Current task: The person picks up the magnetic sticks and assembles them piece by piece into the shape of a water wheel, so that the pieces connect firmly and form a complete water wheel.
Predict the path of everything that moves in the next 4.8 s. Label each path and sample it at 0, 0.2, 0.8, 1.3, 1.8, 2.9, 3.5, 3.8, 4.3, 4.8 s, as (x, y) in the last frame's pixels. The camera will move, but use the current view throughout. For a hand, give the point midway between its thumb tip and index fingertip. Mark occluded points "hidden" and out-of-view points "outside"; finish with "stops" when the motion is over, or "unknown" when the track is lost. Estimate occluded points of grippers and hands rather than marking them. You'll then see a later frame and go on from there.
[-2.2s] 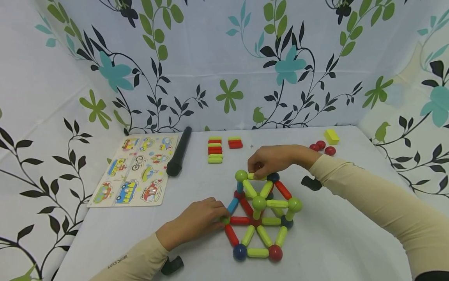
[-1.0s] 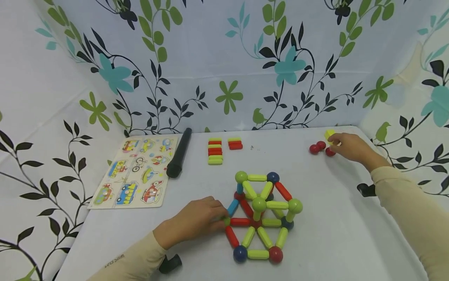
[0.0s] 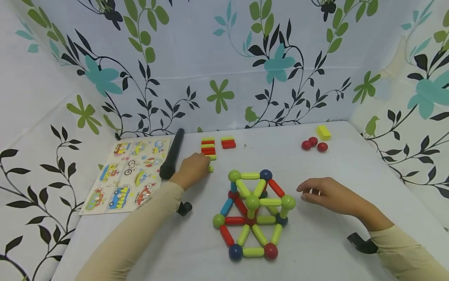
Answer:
lime green magnetic stick: (210, 169) (209, 174) (217, 212) (218, 216) stops
lime green magnetic stick: (211, 157) (211, 157) (211, 157) (211, 157) (212, 157) (231, 200) (235, 203) stops
red magnetic ball: (323, 147) (323, 147) (323, 147) (323, 147) (323, 147) (323, 147) (323, 147) (323, 147) (320, 148) (290, 133)
left hand: (204, 168) (206, 176) (215, 212) (212, 200) (205, 160) (226, 202) (230, 205) (219, 206) (213, 233) (214, 235)
right hand: (295, 195) (294, 195) (292, 193) (293, 193) (296, 195) (292, 193) (294, 192) (307, 166) (316, 149) (284, 135)

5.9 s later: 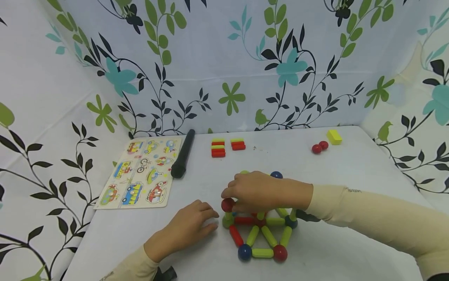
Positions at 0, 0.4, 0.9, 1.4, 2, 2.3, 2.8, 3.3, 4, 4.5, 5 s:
red magnetic stick: (218, 155) (218, 155) (221, 158) (225, 168) (235, 189) stops
left hand: (214, 221) (214, 178) (214, 160) (222, 171) (233, 190) (235, 189) (235, 189) (225, 196) (226, 196) (226, 195) (223, 183)
right hand: (227, 205) (254, 197) (285, 198) (288, 196) (291, 196) (291, 197) (290, 199) (289, 199) (291, 199) (292, 200) (299, 197)

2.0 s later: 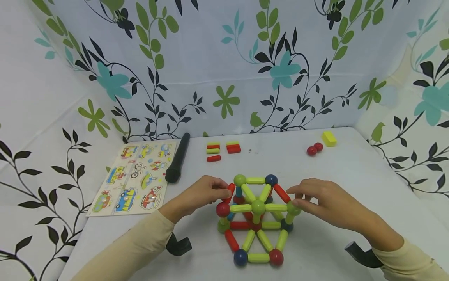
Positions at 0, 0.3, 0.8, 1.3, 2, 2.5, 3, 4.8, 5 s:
magnetic water wheel assembly: (257, 219) (257, 219) (257, 219) (257, 219) (257, 219) (257, 219) (257, 219) (246, 221) (243, 221)
lime green magnetic stick: (241, 208) (241, 208) (241, 208) (241, 208) (241, 208) (241, 208) (241, 208) (253, 230) (251, 229)
red magnetic ball: (223, 209) (223, 209) (223, 209) (223, 209) (223, 209) (223, 209) (223, 209) (261, 251) (260, 249)
red magnetic stick: (229, 193) (231, 193) (232, 192) (232, 193) (232, 193) (232, 193) (232, 193) (242, 246) (240, 246)
left hand: (227, 194) (229, 193) (230, 192) (220, 200) (220, 200) (221, 199) (218, 186) (221, 244) (221, 244)
right hand: (285, 199) (286, 200) (285, 202) (284, 202) (286, 202) (287, 203) (293, 199) (263, 202) (257, 189)

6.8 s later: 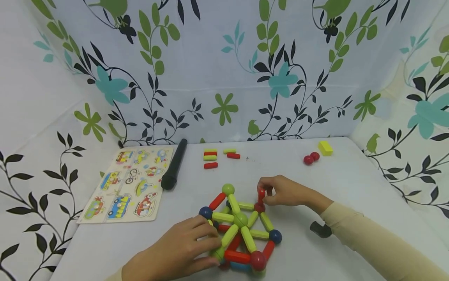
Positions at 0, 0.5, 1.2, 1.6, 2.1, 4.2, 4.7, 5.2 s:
red magnetic stick: (234, 155) (234, 155) (234, 155) (234, 155) (233, 155) (253, 206) stops
red magnetic ball: (308, 160) (308, 160) (308, 160) (308, 160) (308, 160) (308, 160) (307, 161) (274, 177)
left hand: (218, 256) (219, 256) (219, 249) (217, 234) stops
right hand: (257, 197) (258, 202) (275, 161) (235, 160) (232, 162) (255, 192) (302, 160) (270, 177)

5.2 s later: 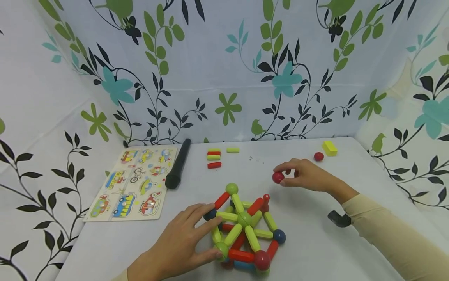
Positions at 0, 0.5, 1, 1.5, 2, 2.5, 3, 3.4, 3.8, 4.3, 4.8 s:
red magnetic ball: (278, 177) (267, 193) stops
right hand: (274, 177) (261, 194) (255, 202) (256, 201) (262, 199) (263, 206) (263, 205) (261, 194) (239, 156) (227, 151) (237, 156)

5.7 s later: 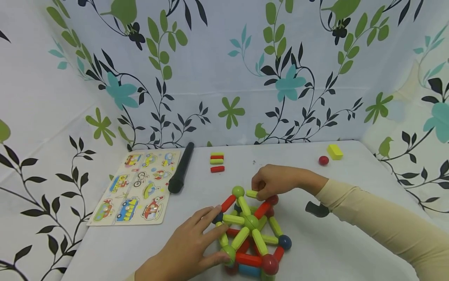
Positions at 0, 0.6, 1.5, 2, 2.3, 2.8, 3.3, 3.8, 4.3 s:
red magnetic stick: (217, 169) (217, 169) (216, 169) (225, 173) (252, 164) (285, 225) (286, 235) stops
right hand: (254, 198) (252, 191) (215, 170) (226, 175) (249, 170) (279, 226) (280, 237) (273, 185) (216, 160)

